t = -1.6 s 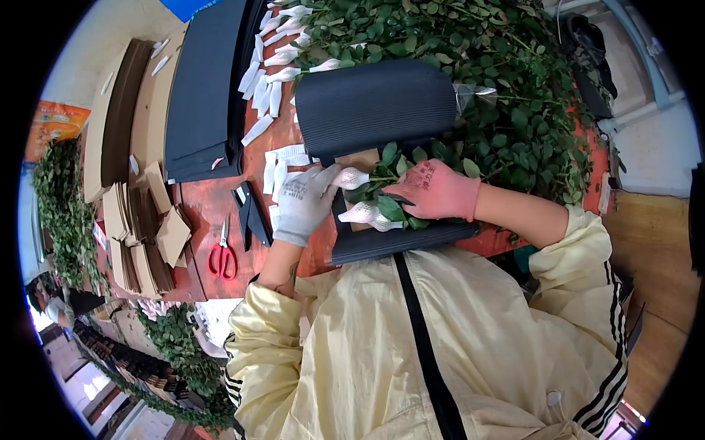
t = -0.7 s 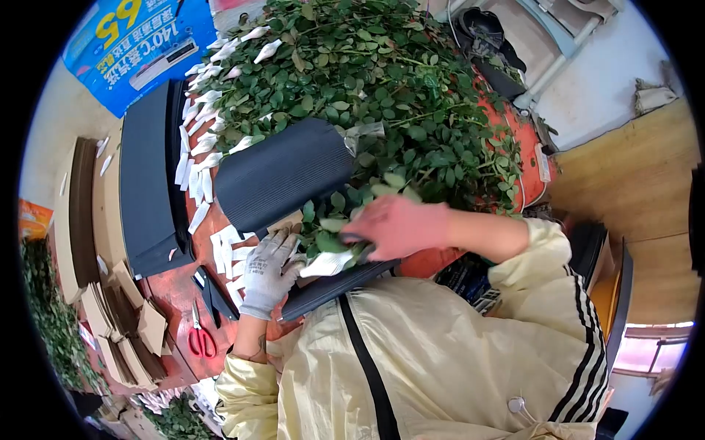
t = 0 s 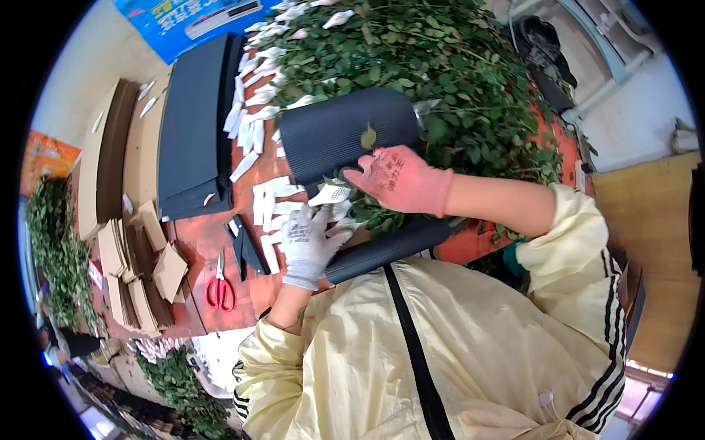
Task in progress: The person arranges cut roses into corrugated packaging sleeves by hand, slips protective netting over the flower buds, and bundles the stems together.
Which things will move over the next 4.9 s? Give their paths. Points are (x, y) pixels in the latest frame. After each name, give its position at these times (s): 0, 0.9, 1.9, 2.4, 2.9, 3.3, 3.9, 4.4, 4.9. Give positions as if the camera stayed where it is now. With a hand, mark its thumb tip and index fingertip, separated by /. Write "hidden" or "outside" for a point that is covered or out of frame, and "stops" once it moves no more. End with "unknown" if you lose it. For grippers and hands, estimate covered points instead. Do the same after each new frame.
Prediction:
white mesh bud sleeve: hidden hidden (348, 242) (302, 243) (302, 243) hidden hidden hidden hidden
left hand: (347, 232)/(328, 203) (343, 234)/(343, 209) (332, 252)/(331, 245) (292, 247)/(295, 235) (352, 249)/(354, 245) (346, 238)/(348, 223) (319, 243)/(317, 233) (333, 229)/(336, 216) (347, 241)/(351, 231)
right hand: (383, 182)/(359, 169) (383, 235)/(374, 220) (381, 238)/(362, 222) (375, 231)/(370, 225) (378, 229)/(373, 213) (374, 222)/(371, 217) (373, 218)/(367, 214) (372, 219)/(364, 214) (370, 207)/(361, 192)

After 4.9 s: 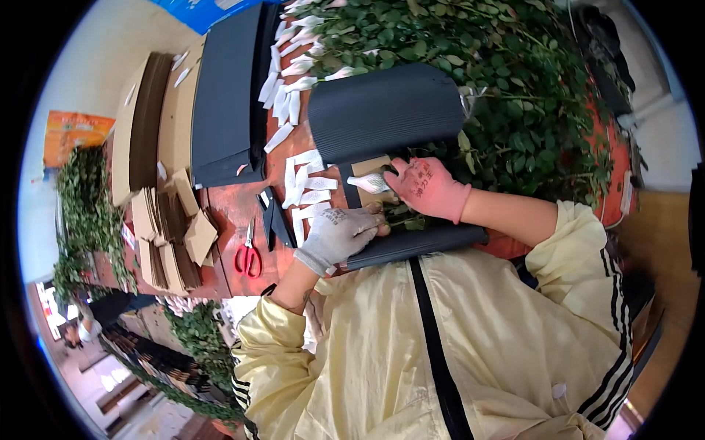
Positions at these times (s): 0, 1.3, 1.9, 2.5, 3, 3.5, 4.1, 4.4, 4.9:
pink rose with leafy stem: (374, 183) (370, 192) (364, 194) (363, 194) (366, 196) (394, 183) (377, 192) (365, 193) (374, 197)
left hand: (373, 228)/(380, 217) (351, 202)/(351, 200) (281, 207)/(277, 200) (374, 221)/(379, 203) (307, 214)/(308, 202) (313, 214)/(315, 202) (317, 215)/(318, 202) (333, 204)/(339, 189) (360, 203)/(372, 188)
right hand: (404, 193)/(396, 177) (400, 189)/(382, 175) (396, 188)/(381, 176) (398, 199)/(383, 179) (391, 199)/(384, 182) (428, 185)/(396, 155) (403, 196)/(390, 173) (397, 198)/(387, 180) (398, 215)/(405, 204)

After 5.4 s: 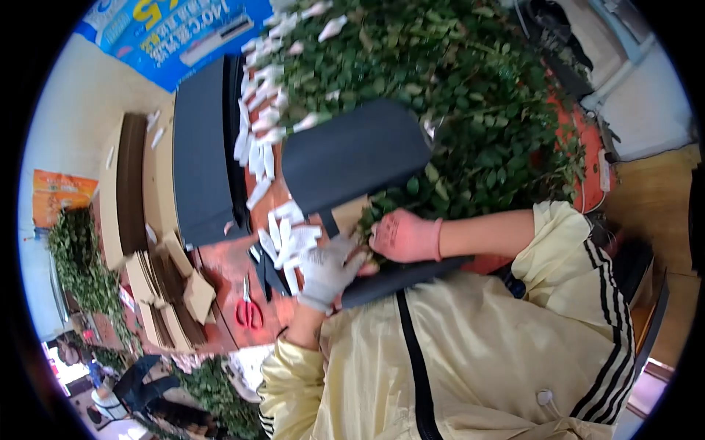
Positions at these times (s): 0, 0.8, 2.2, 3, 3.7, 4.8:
pink rose with leafy stem: hidden hidden (253, 128) (331, 297) hidden (340, 220)
white mesh bud sleeve: hidden hidden (230, 123) (284, 417) hidden hidden
left hand: (361, 254)/(359, 240) (360, 240)/(357, 231) (336, 111)/(220, 16) outside/(282, 346) (291, 286)/(289, 269) (355, 255)/(353, 227)
right hand: (384, 247)/(386, 242) (333, 103)/(324, 97) (352, 157)/(272, 29) (387, 227)/(353, 188) unknown

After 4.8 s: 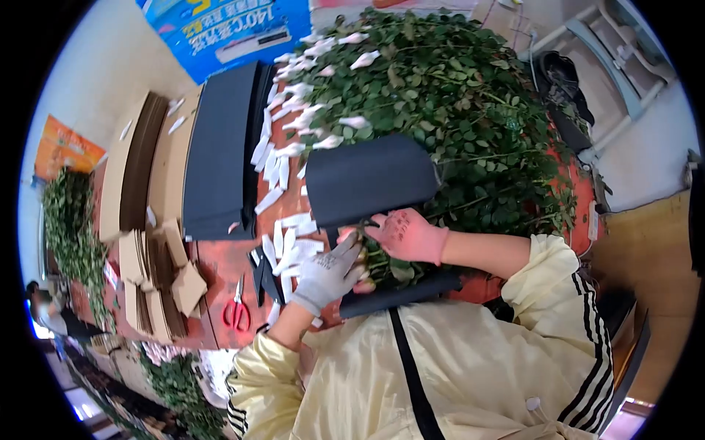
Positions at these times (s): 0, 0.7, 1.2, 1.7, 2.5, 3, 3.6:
black corrugated wrapping sheet: (372, 187) (399, 223) (417, 275) stops
rose with netted bud: hidden (387, 145) (393, 179) (427, 82) (356, 112) (358, 112) hidden
left hand: (357, 270)/(358, 245) (293, 274)/(319, 262) (232, 219)/(256, 219) (357, 175)/(352, 144) (376, 183)/(376, 172) (291, 170)/(286, 167) (214, 137)/(256, 105)
right hand: (384, 240)/(377, 231) (494, 110)/(478, 114) (421, 182)/(411, 159) (448, 94)/(444, 83) (366, 110)/(358, 99) (429, 107)/(423, 95) (407, 42)/(400, 28)

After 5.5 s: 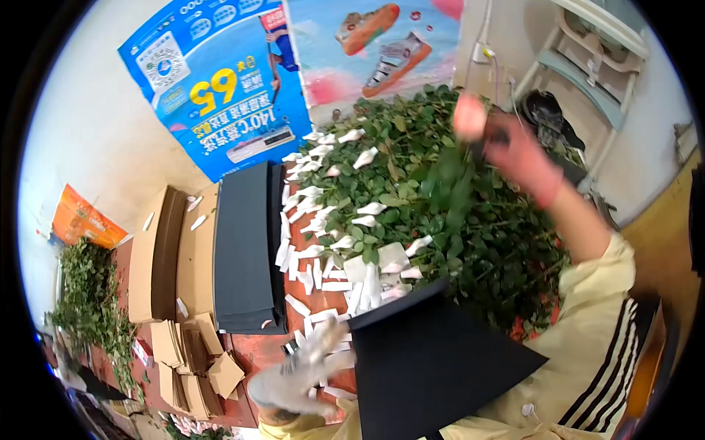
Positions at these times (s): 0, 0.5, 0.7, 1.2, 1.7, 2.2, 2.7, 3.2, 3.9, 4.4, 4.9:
black corrugated wrapping sheet: (430, 357) (375, 240) (387, 282) stops
pink rose with leafy stem: (470, 118) (623, 73) (443, 326) (385, 322) (369, 327) (373, 327) (372, 325) stops
left hand: (341, 409)/(355, 354) (333, 290)/(313, 261) (361, 345)/(357, 330) (398, 353)/(382, 324) (399, 357)/(382, 329) (402, 365)/(389, 339) (398, 359)/(388, 333) (366, 348)/(365, 341) (376, 339)/(378, 330) (383, 343)/(376, 332) (389, 357)/(379, 332)

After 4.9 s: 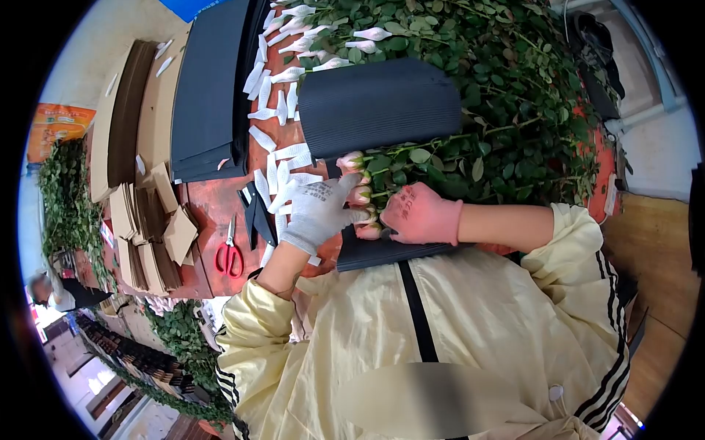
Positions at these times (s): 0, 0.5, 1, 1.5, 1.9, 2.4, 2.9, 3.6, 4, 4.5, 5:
left hand: (365, 215)/(357, 179) (366, 215)/(355, 176) (330, 193)/(333, 180) (360, 211)/(364, 181) (377, 223)/(377, 182) (327, 190)/(337, 171) (339, 211)/(352, 192) (343, 210)/(356, 193) (345, 207)/(357, 192) (346, 217)/(365, 197) (349, 210)/(365, 191)
right hand: (395, 229)/(400, 218) (377, 234)/(390, 216) (402, 233)/(392, 215) (401, 234)/(388, 212) (419, 257)/(414, 233) (393, 196)/(385, 171) (388, 199)/(387, 183) (388, 197)/(386, 188) (384, 188)/(386, 170) (384, 180)/(386, 169) (384, 180)/(386, 171)

